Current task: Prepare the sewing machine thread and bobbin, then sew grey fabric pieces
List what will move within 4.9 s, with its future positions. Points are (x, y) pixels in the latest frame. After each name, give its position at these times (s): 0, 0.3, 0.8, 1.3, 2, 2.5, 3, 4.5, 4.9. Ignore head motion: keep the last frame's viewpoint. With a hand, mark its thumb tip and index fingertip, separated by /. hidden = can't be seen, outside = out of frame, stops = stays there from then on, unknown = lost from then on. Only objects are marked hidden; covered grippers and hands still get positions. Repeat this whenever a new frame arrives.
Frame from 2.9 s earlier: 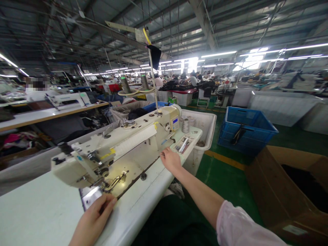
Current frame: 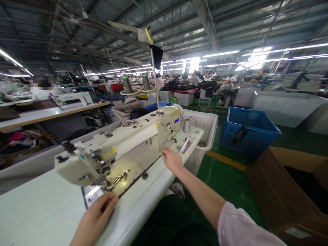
left hand: (118, 199)/(117, 202) (118, 199)/(117, 203) (118, 199)/(116, 202) (116, 200)/(115, 206) stops

